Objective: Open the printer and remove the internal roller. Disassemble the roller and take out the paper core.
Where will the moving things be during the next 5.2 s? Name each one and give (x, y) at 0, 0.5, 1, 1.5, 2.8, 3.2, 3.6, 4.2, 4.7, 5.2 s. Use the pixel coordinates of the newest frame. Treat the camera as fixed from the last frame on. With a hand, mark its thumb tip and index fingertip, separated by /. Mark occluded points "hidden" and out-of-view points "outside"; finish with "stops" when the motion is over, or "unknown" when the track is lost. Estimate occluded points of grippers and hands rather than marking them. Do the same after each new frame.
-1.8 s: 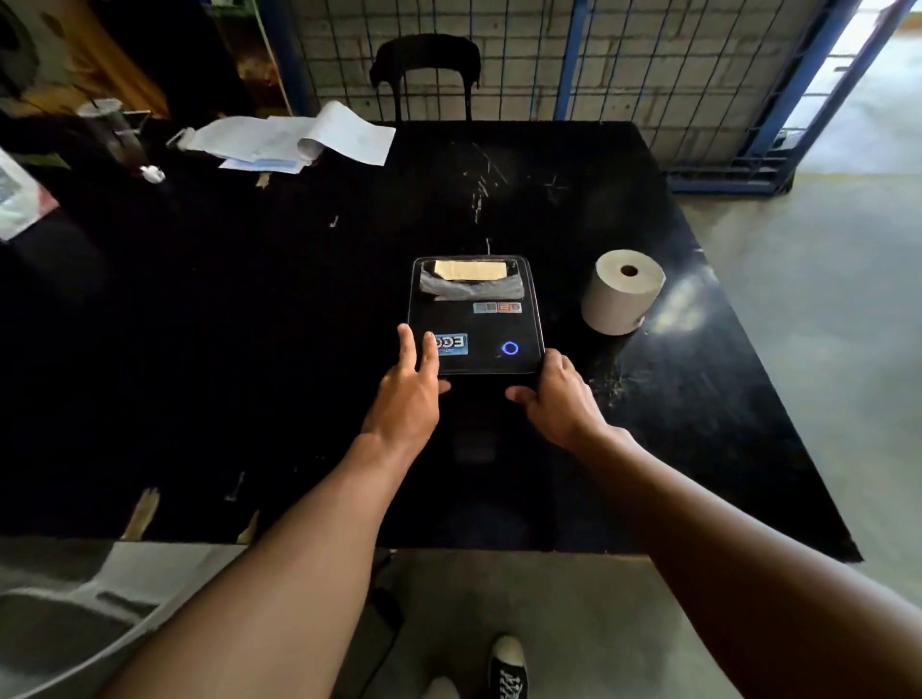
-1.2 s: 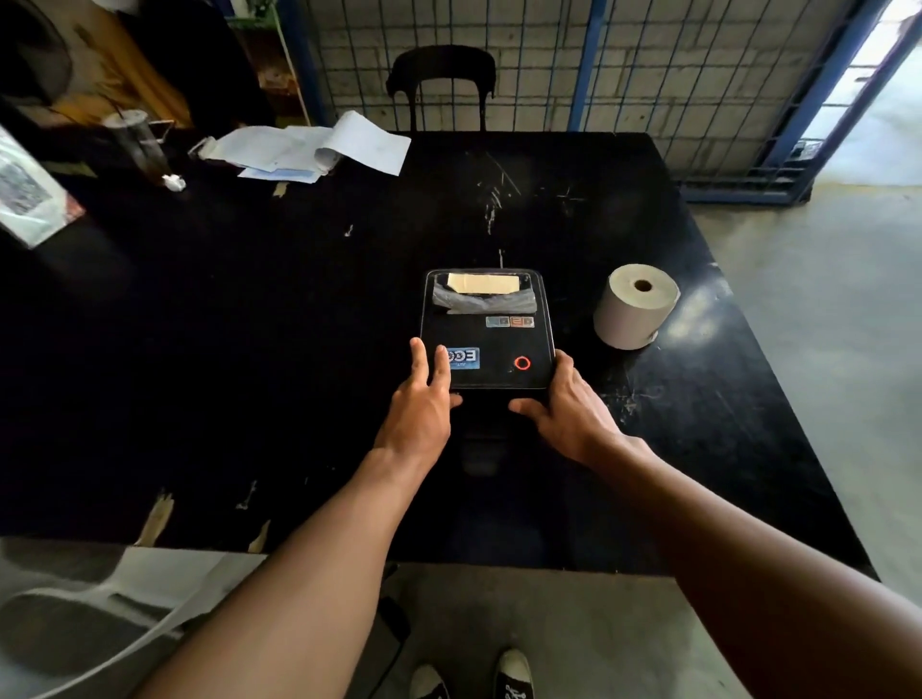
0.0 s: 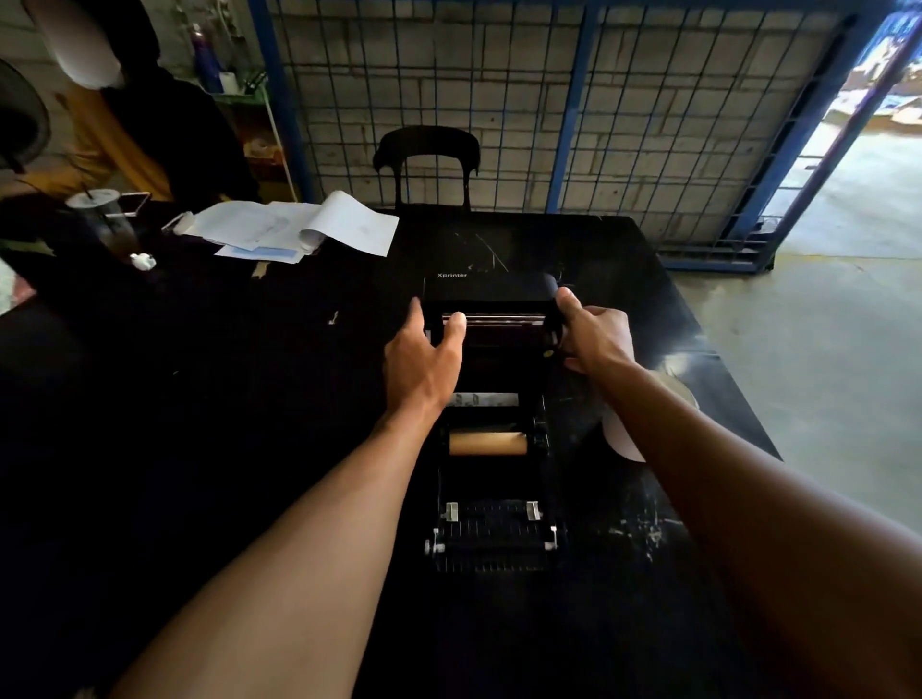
black label printer with hinged lid: (490, 378) (486, 398) stops
brown cardboard core: (487, 442) (488, 442) (490, 418) (565, 486) (703, 588) (701, 593) (662, 588) (666, 591) (696, 579) (709, 621)
black roller spindle rod: hidden (536, 443) (533, 420) (614, 488) (724, 576) (719, 579) (755, 620) (737, 630) (742, 649) (742, 649)
flat black roller end guide: (536, 440) (534, 440) (531, 417) (610, 500) hidden hidden (792, 627) stops
flat black roller end guide: (445, 441) (444, 440) (443, 412) (505, 455) (661, 575) (655, 584) (613, 580) (618, 579) (653, 574) (652, 598)
left hand: (455, 312)/(415, 295) (434, 466)/(443, 416) (455, 402)/(446, 404) (564, 452)/(542, 455) (684, 563)/(672, 573) (676, 573)/(669, 582) (648, 570)/(620, 574) (654, 572)/(627, 577) (674, 558)/(668, 571) (654, 604)/(638, 600)
right hand: (560, 284)/(550, 325) (544, 462)/(527, 435) (521, 431)/(522, 422) (603, 479)/(586, 484) (745, 568)/(733, 594) (731, 567)/(715, 574) (738, 565)/(739, 563) (719, 587)/(743, 589) (709, 567)/(701, 570) (677, 595)/(696, 564)

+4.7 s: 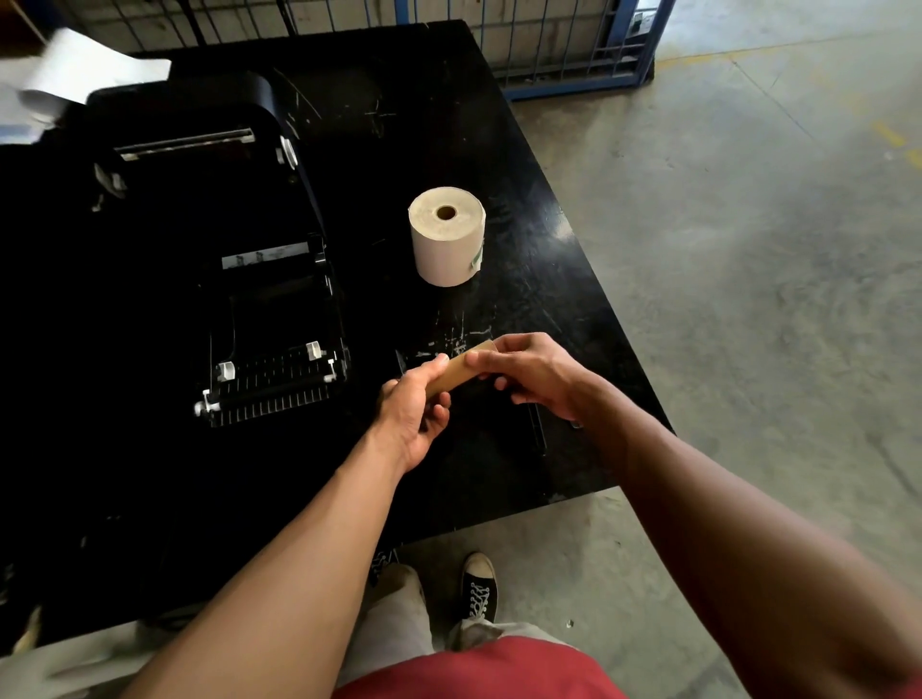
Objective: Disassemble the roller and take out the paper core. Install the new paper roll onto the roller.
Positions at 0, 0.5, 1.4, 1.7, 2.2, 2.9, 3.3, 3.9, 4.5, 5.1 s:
brown cardboard core: (460, 369) (489, 402) (485, 408) stops
white paper roll: (447, 236) (447, 236) (447, 236) (447, 236) (449, 235) (450, 239) (440, 243) (397, 296) (323, 354) (409, 297)
flat black roller end guide: (402, 372) (425, 395) (422, 409) hidden hidden hidden hidden hidden (407, 441) (407, 441)
small green tape strip: (477, 262) (477, 262) (477, 262) (477, 262) (479, 253) (482, 233) (451, 201) (400, 264) (295, 315) (459, 219)
left hand: (444, 356)/(450, 370) (444, 402)/(438, 403) (432, 430)/(405, 400) (425, 363)/(414, 355) (453, 255)/(441, 220) (465, 214)/(436, 223) (419, 193)/(428, 218) (358, 251)/(374, 278) (250, 320)/(272, 340) (366, 247)/(379, 273)
right hand: (468, 355)/(472, 361) (459, 388)/(486, 360) (462, 389)/(485, 372) (482, 343)/(502, 336) (502, 295)/(502, 262) (483, 259)/(478, 211) (445, 244)/(443, 184) (388, 301)/(387, 226) (317, 300)/(300, 304) (462, 214)/(469, 231)

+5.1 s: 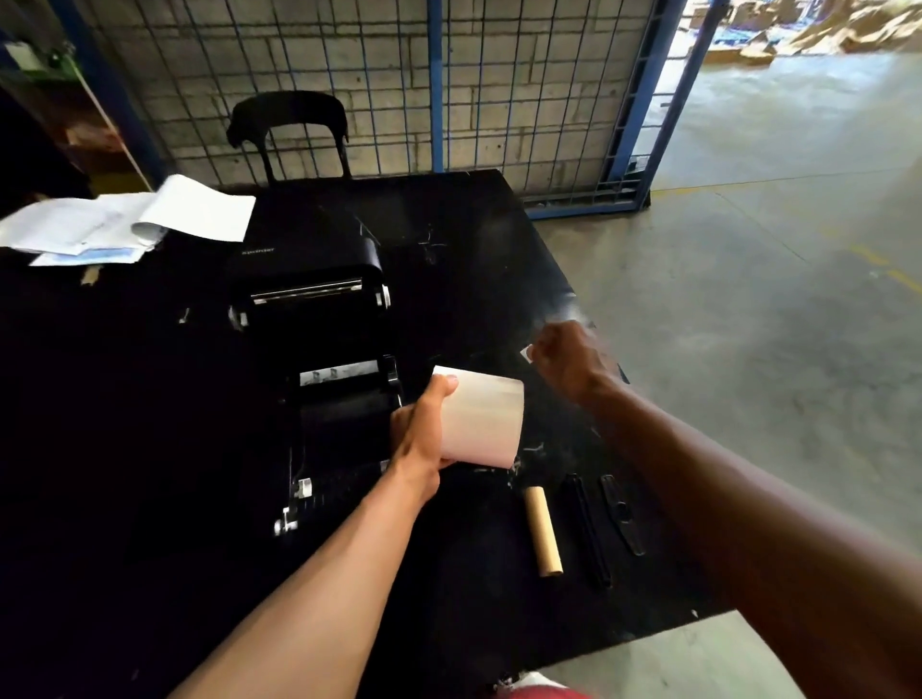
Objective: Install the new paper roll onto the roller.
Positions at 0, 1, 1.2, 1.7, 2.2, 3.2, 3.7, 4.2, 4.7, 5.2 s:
white paper roll: (477, 418) (499, 407) (494, 407) (453, 430) (447, 458) (388, 435) (386, 482) (433, 469) (506, 454) (523, 437)
black roller spindle rod: (589, 530) (589, 530) (589, 530) (589, 530) (589, 530) (504, 387) (482, 459) (498, 472) (555, 447) (566, 432)
small green tape strip: (529, 353) (554, 409) stops
left hand: (454, 380)/(459, 400) (480, 374)/(482, 394) (475, 375)/(478, 391) (423, 389)/(432, 404) (410, 420)/(435, 431) (341, 402)/(376, 418) (330, 452)/(371, 456) (387, 437)/(418, 442) (478, 416)/(497, 432) (497, 402)/(507, 419)
right hand: (533, 349)/(538, 363) (561, 425)/(554, 427) (567, 434)/(567, 435) (573, 462)/(571, 460) (581, 536)/(585, 491) (483, 389)/(559, 342) (451, 462)/(516, 428) (501, 448)/(494, 456) (558, 434)/(548, 444) (595, 432)/(583, 447)

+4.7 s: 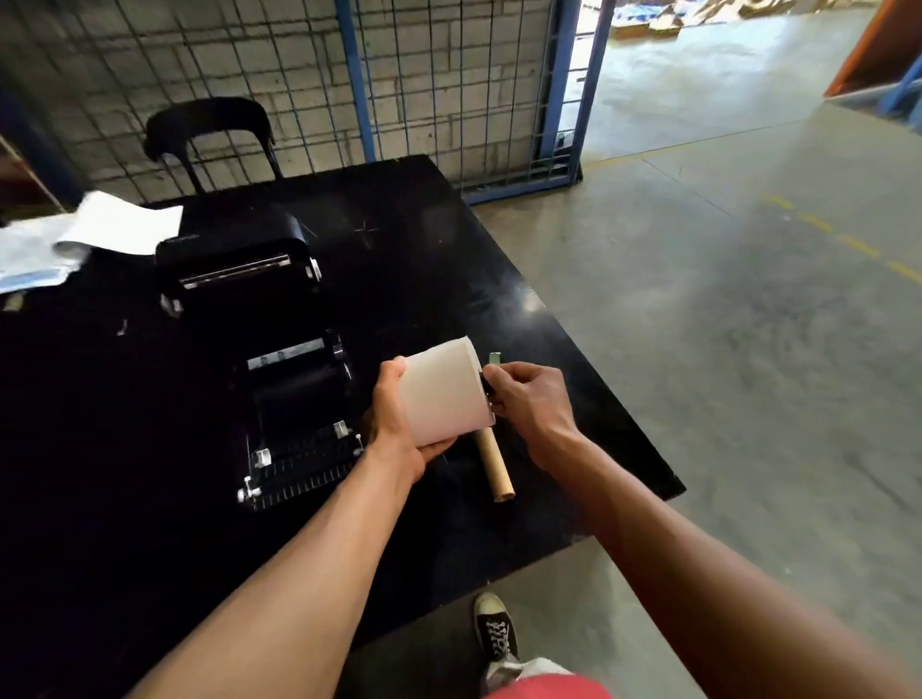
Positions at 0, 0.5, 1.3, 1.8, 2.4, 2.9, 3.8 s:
white paper roll: (442, 392) (461, 380) (438, 380) (401, 401) (381, 394) (422, 382) (475, 354)
black roller spindle rod: (486, 379) (500, 366) (479, 366) (446, 390) (425, 387) hidden hidden
flat black roller end guide: hidden hidden (509, 374) (439, 398) (417, 392) (459, 376) (513, 327)
left hand: (410, 359)/(433, 375) (431, 350)/(446, 368) (409, 347)/(423, 366) (368, 364)/(388, 382) (347, 356)/(367, 371) (390, 349)/(404, 367) (454, 460)/(427, 453)
right hand: (485, 367)/(479, 378) (527, 368)/(518, 384) (501, 379)/(507, 356) (448, 398)/(438, 364) (428, 388)/(424, 378) (456, 351)/(459, 369) (487, 321)/(501, 344)

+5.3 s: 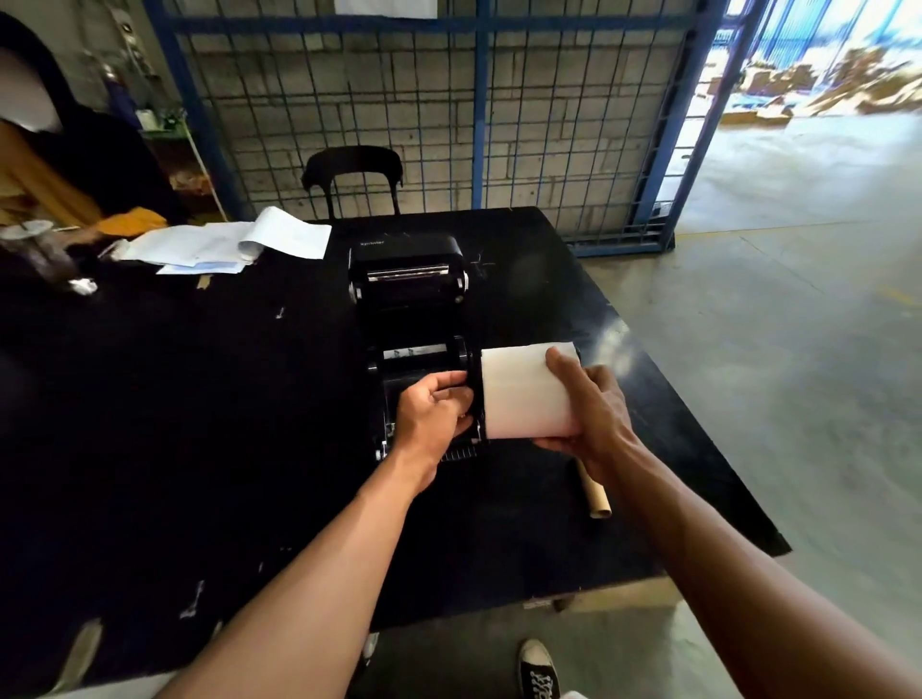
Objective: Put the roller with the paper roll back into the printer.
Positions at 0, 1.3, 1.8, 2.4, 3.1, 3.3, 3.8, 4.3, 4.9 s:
white paper roll: (530, 391) (404, 351) (416, 364) (420, 371) stops
flat black roller end guide: (581, 368) (455, 347) (461, 361) (465, 372) stops
flat black roller end guide: (477, 395) (360, 353) (377, 365) (381, 374) hidden hidden hidden (385, 380) (385, 380)
left hand: (468, 391)/(469, 376) (391, 346)/(384, 340) (404, 359)/(396, 356) (408, 368)/(397, 365) (414, 380)/(397, 347) (415, 385)/(399, 347) (414, 401)/(403, 367) (394, 422)/(396, 411) (393, 414)/(405, 414)
right hand: (551, 355)/(561, 380) (420, 347)/(443, 347) (432, 361)/(451, 357) (437, 372)/(457, 364) (435, 379)/(448, 323) (433, 383)/(436, 332) (444, 402)/(438, 360) (455, 413)/(453, 395) (450, 411)/(437, 403)

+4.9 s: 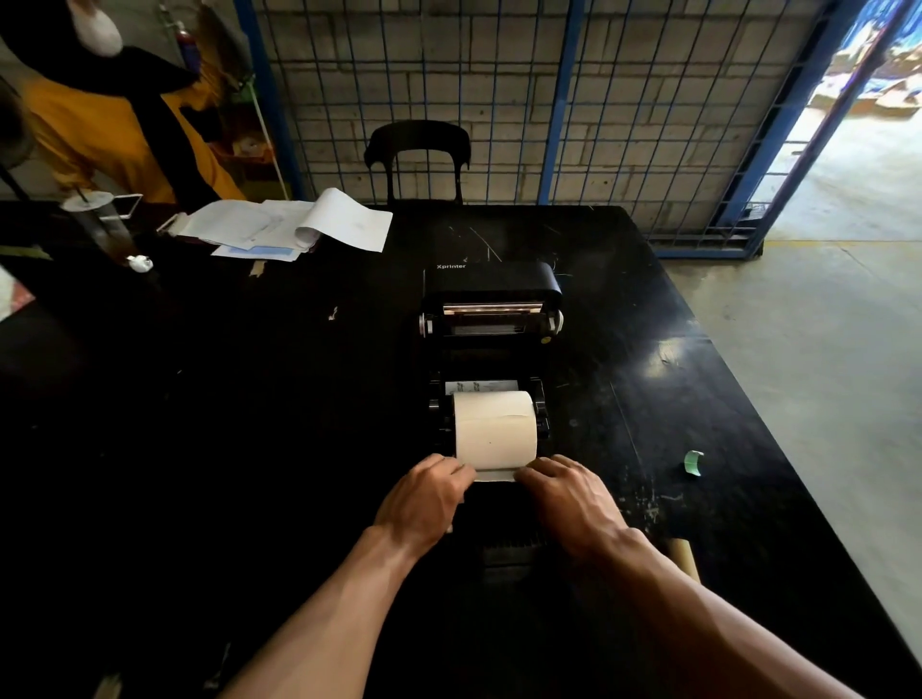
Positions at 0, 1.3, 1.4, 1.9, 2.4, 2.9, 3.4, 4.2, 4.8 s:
left hand: (457, 477)/(471, 477) (465, 489)/(467, 482) (465, 490)/(469, 482) (460, 494)/(478, 470) (459, 507)/(480, 484) (465, 496)/(479, 470) (459, 526)/(485, 497) (458, 517)/(481, 494) (463, 522)/(476, 525)
right hand: (525, 483)/(509, 467) (523, 487)/(521, 486) (526, 488)/(523, 483) (517, 521)/(512, 486) (507, 522)/(503, 472) (520, 522)/(505, 481) (517, 525)/(509, 501) (514, 525)/(506, 486) (531, 522)/(527, 525)

